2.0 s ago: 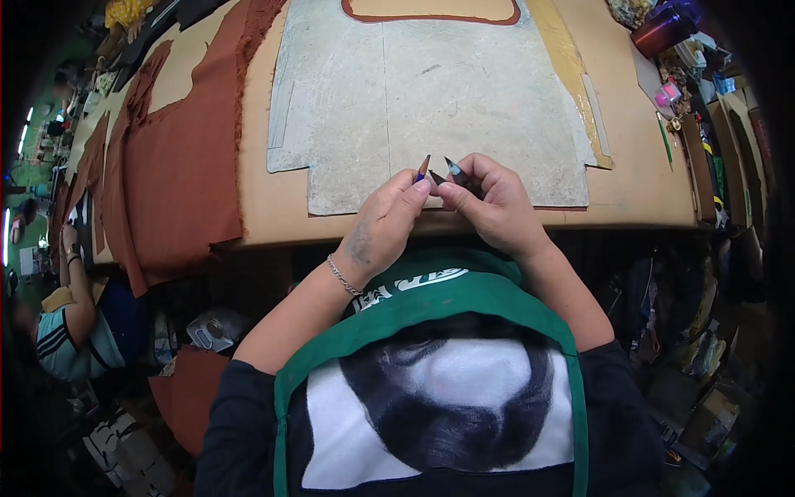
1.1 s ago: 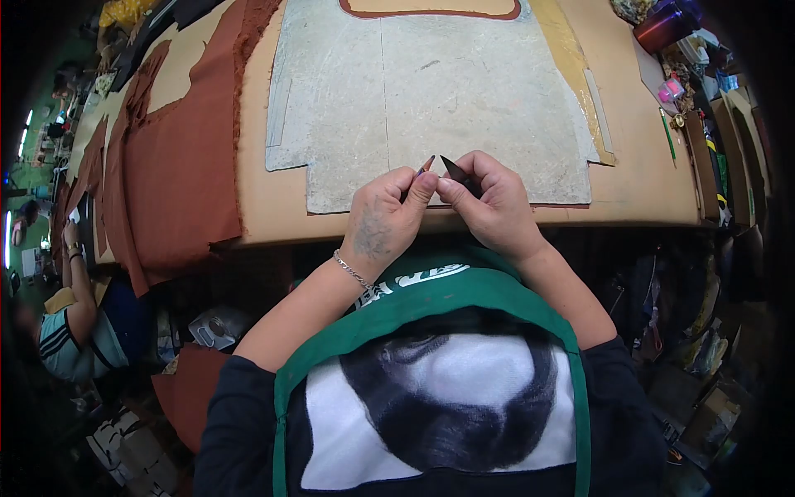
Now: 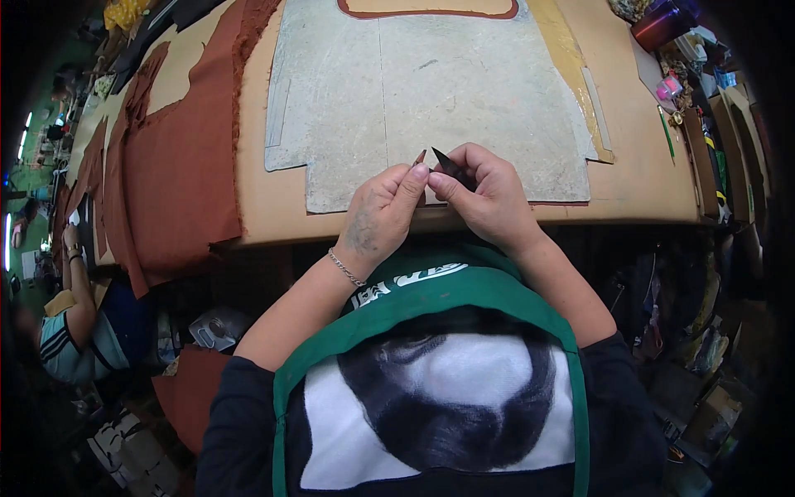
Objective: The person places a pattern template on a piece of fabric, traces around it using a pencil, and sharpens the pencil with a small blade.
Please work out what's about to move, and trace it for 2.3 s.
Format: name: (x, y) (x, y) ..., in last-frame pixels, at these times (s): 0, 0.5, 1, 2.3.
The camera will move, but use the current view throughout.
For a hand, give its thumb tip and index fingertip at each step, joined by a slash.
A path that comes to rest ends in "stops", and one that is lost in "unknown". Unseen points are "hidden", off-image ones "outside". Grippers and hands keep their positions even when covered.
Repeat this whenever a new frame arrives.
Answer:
right hand: (431, 178)/(443, 177) (435, 173)/(446, 172) (435, 177)/(445, 173) (447, 171)/(453, 167)

